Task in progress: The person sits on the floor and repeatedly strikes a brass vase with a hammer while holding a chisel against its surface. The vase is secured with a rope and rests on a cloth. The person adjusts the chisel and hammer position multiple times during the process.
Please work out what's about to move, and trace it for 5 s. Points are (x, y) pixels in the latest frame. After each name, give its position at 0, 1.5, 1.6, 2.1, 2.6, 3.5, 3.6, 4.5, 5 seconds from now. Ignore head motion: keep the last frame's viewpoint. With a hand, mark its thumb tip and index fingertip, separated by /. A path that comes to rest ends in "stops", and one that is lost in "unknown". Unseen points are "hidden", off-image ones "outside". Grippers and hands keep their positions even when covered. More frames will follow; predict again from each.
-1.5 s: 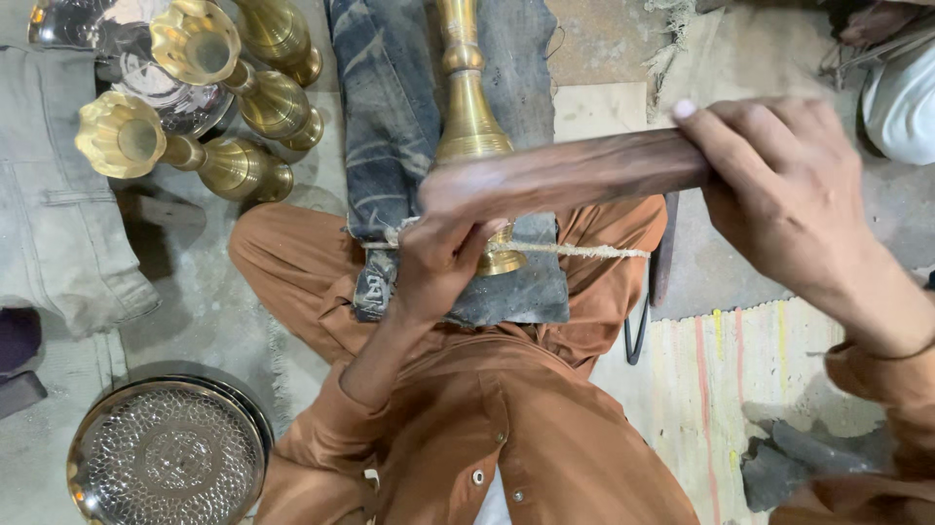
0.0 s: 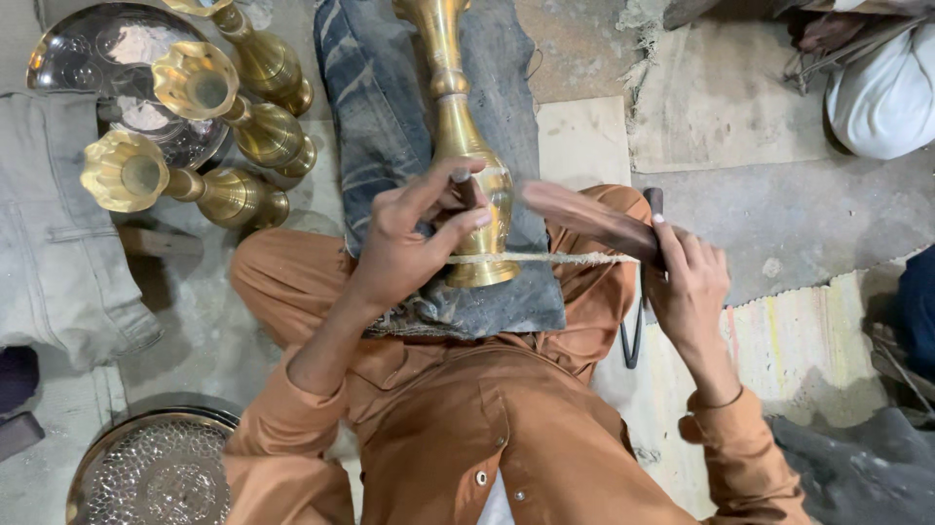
wooden striking stick (hammer): (611, 229) (616, 131) (637, 111) (675, 138) (621, 234) (751, 228) (634, 239) (600, 164) (657, 183)
small metal chisel: (469, 193) (465, 219) (466, 222) (484, 230) (520, 227) (521, 239) (516, 235) (469, 203) (442, 185)
left hand: (482, 216)/(479, 165) (481, 227)/(468, 209) (483, 230)/(471, 207) (492, 238)/(487, 217) (508, 247)/(540, 208) (504, 249)/(530, 226) (500, 251)/(514, 225) (467, 241)/(457, 222) (463, 209)/(448, 164)
right hand: (656, 256)/(658, 218) (729, 115)/(663, 80) (719, 124)/(688, 57) (713, 161)/(717, 94) (672, 267)/(666, 226) (679, 239)/(735, 200) (688, 245)/(676, 214) (680, 158)/(620, 130) (644, 284)/(662, 223)

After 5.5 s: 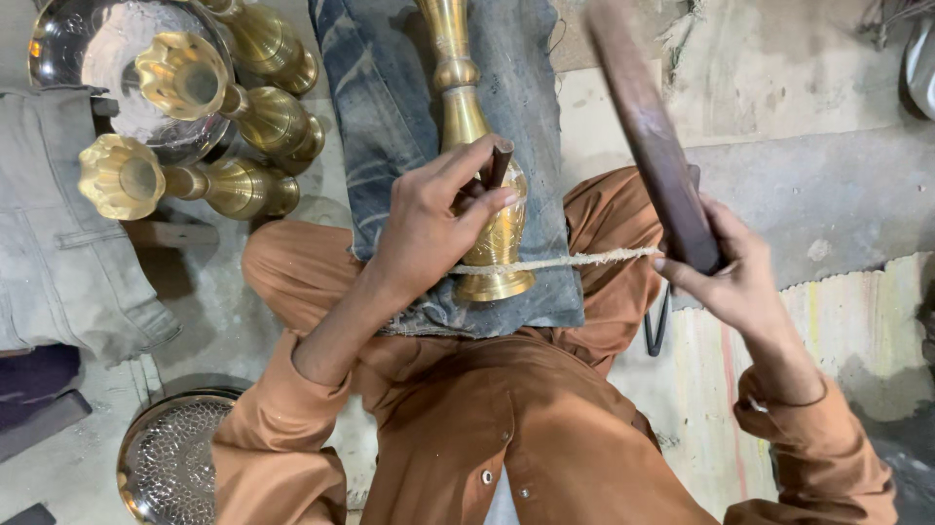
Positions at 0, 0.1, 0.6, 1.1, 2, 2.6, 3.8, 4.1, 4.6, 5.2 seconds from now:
wooden striking stick (hammer): (657, 146) (676, 122) (695, 120) (662, 146) (698, 137) (686, 160) (696, 196) (804, 173) (807, 186) (673, 231)
small metal chisel: (494, 169) (496, 172) (511, 178) (527, 173) (548, 178) (553, 186) (558, 197) (560, 199) (554, 210) (542, 218)
left hand: (510, 193)/(500, 139) (513, 195)/(501, 141) (522, 199)/(513, 154) (536, 196)/(537, 141) (547, 207)/(559, 150) (547, 211)/(560, 159) (553, 224)/(585, 170) (548, 223)/(582, 172) (544, 228)/(577, 190) (533, 239)/(569, 202)
right hand: (658, 263)/(680, 209) (674, 247)/(700, 185) (718, 204)/(760, 120) (720, 209)/(737, 143) (705, 216)/(759, 163) (723, 225)/(772, 165) (700, 253)/(758, 215) (693, 255)/(769, 217) (688, 261)/(754, 221) (712, 269)/(737, 228)

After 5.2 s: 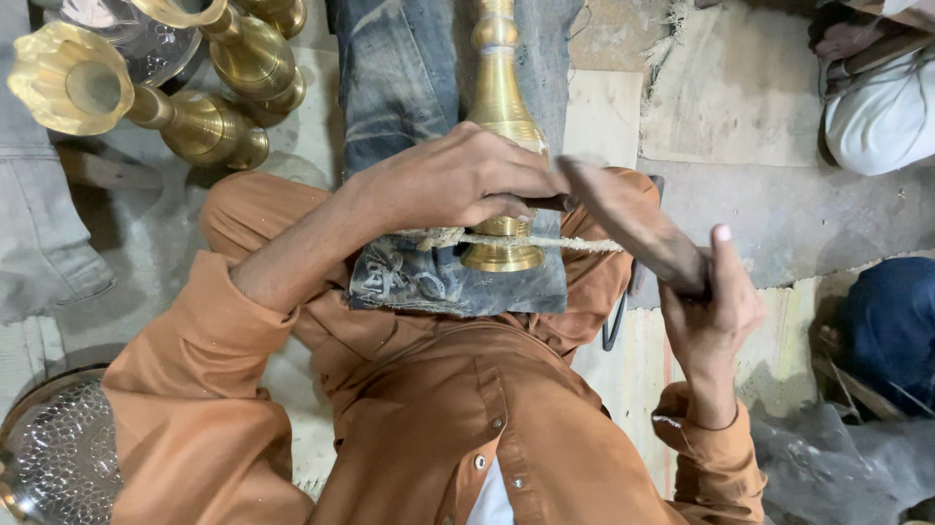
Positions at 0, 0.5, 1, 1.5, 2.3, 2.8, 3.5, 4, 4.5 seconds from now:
wooden striking stick (hammer): (643, 233) (698, 196) (688, 107) (729, 68) (632, 174) (604, 178) (612, 184) (564, 192) (496, 178)
small metal chisel: (541, 201) (535, 200) (516, 173) (507, 177) hidden hidden (425, 169) (425, 51) (433, 53)
brass vase with fluted rim: (498, 93) (498, 93) (498, 93) (498, 93) (498, 93) (498, 93) (498, 93) (480, 105) (459, 124)
left hand: (529, 222)/(570, 189) (521, 218)/(554, 188) (525, 197)/(530, 153) (514, 202)/(514, 166) (504, 213)/(498, 191) (497, 221)/(495, 196) (453, 184)/(446, 166) (483, 31)/(456, 43) (494, 63)/(447, 52)
right hand: (672, 272)/(702, 235) (687, 249)/(746, 200) (734, 182)/(795, 92) (714, 189)/(743, 90) (733, 193)/(720, 118) (700, 186)/(698, 107) (700, 214)/(693, 142) (529, 276)/(533, 231) (488, 270)/(489, 223)

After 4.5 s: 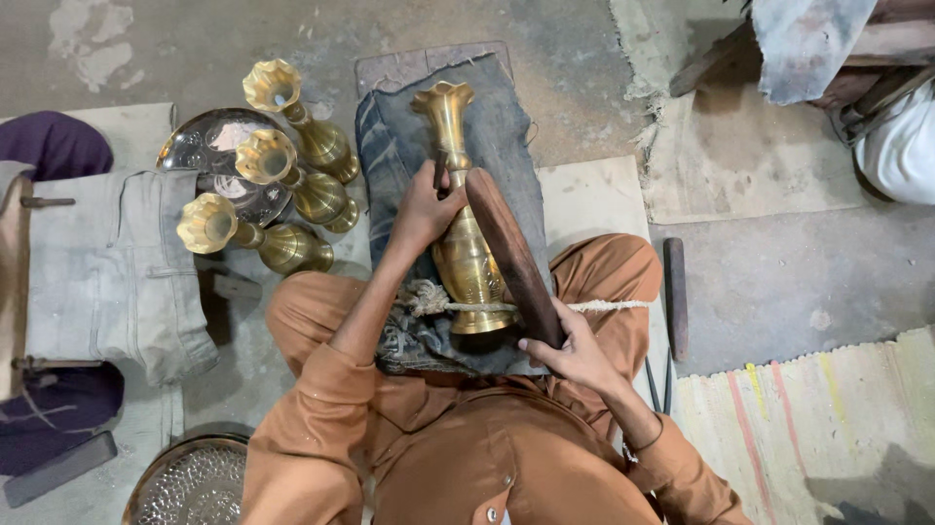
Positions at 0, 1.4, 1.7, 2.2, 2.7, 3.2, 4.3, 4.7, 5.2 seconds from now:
wooden striking stick (hammer): (516, 260) (584, 178) (568, 157) (473, 157) (487, 142) (510, 152) (538, 168) (544, 201) (529, 185)
small metal chisel: (440, 172) (452, 263) (452, 265) (453, 261) (456, 260) stops
left hand: (487, 170)/(451, 170) (470, 261)/(449, 240) (469, 264)/(444, 242) (470, 261)/(455, 246) (473, 260)/(458, 247) (477, 258)/(462, 241) (484, 265)/(462, 235) (480, 266)/(466, 247) (477, 263)/(460, 234)
right hand: (519, 342)/(516, 300) (674, 220)/(632, 145) (650, 165)/(585, 100) (578, 171)/(497, 110) (603, 172)/(526, 100) (612, 170)/(542, 100) (638, 208)/(584, 132) (639, 235)/(593, 149) (627, 228)/(589, 137)

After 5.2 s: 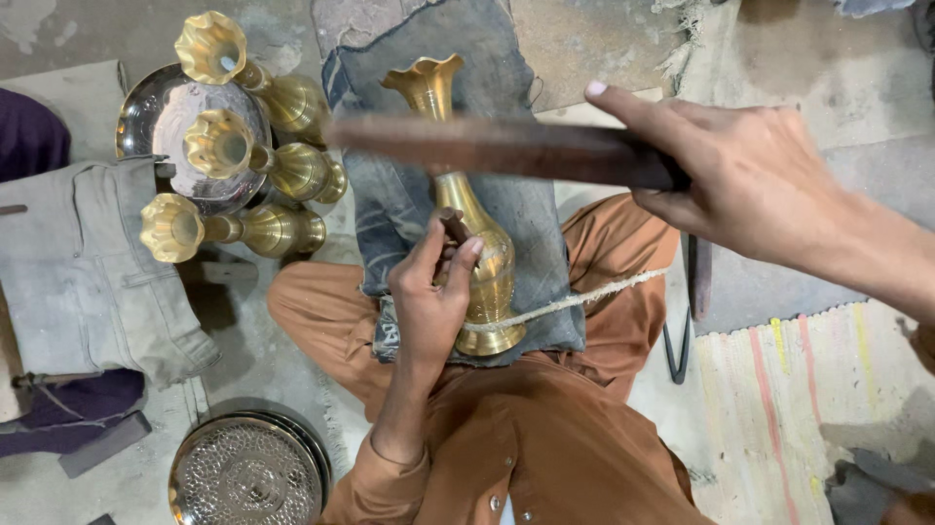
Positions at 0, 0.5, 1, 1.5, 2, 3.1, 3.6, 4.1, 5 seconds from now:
wooden striking stick (hammer): (533, 150) (541, 143) (536, 156) (548, 142) (554, 189) (543, 248) (543, 275) (520, 248) (608, 249)
small metal chisel: (460, 233) (454, 232) (459, 243) (463, 247) (463, 263) hidden hidden hidden (351, 255)
left hand: (478, 240)/(457, 208) (475, 245)/(453, 211) (478, 249)/(463, 228) (475, 256)/(461, 233) (476, 265)/(466, 244) (466, 274)/(453, 253) (458, 291)/(456, 287) (460, 280)/(453, 270) (382, 262)/(360, 233)
right hand: (649, 196)/(606, 89) (651, 198)/(610, 98) (650, 212)/(619, 117) (647, 221)/(646, 127) (657, 219)/(663, 142) (627, 246)/(629, 188) (635, 253)/(581, 227) (631, 257)/(630, 185) (650, 295)/(663, 250)

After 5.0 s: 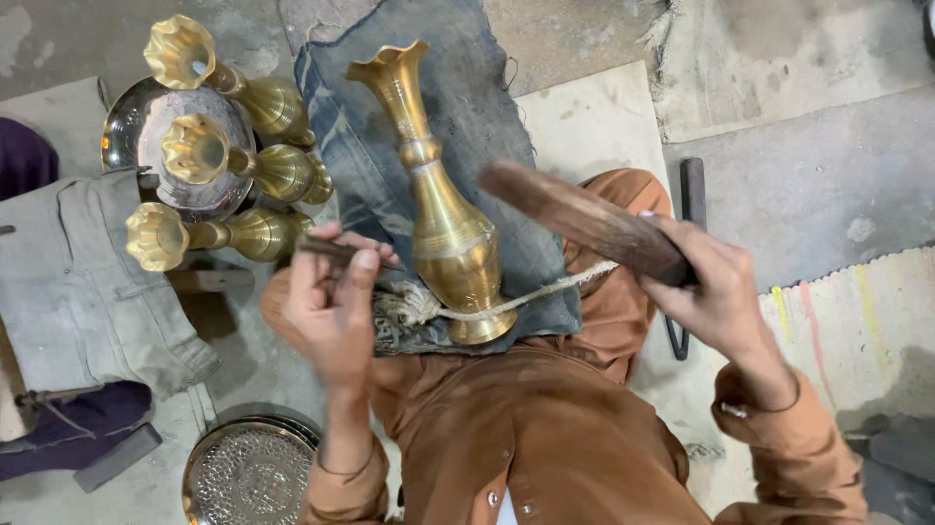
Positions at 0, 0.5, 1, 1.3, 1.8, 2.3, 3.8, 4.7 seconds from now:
wooden striking stick (hammer): (599, 229) (639, 253) (714, 282) (678, 276) (685, 314) (648, 306) (698, 238) (644, 231)
small metal chisel: (339, 252) (478, 212) (545, 256) (558, 269) (562, 282) (561, 279) (546, 248) (526, 234)
left hand: (371, 257)/(347, 230) (482, 249)/(489, 189) (525, 286)/(582, 244) (530, 289)/(594, 257) (525, 296)/(593, 274) (529, 292)/(597, 271) (524, 276)/(573, 230) (519, 262)/(547, 213)
right hand: (645, 272)/(654, 225) (602, 338)/(620, 311) (622, 334)/(640, 324) (632, 331)/(660, 325) (650, 335)/(695, 311) (649, 329)/(679, 298) (670, 277)/(736, 226) (682, 269)/(687, 205)

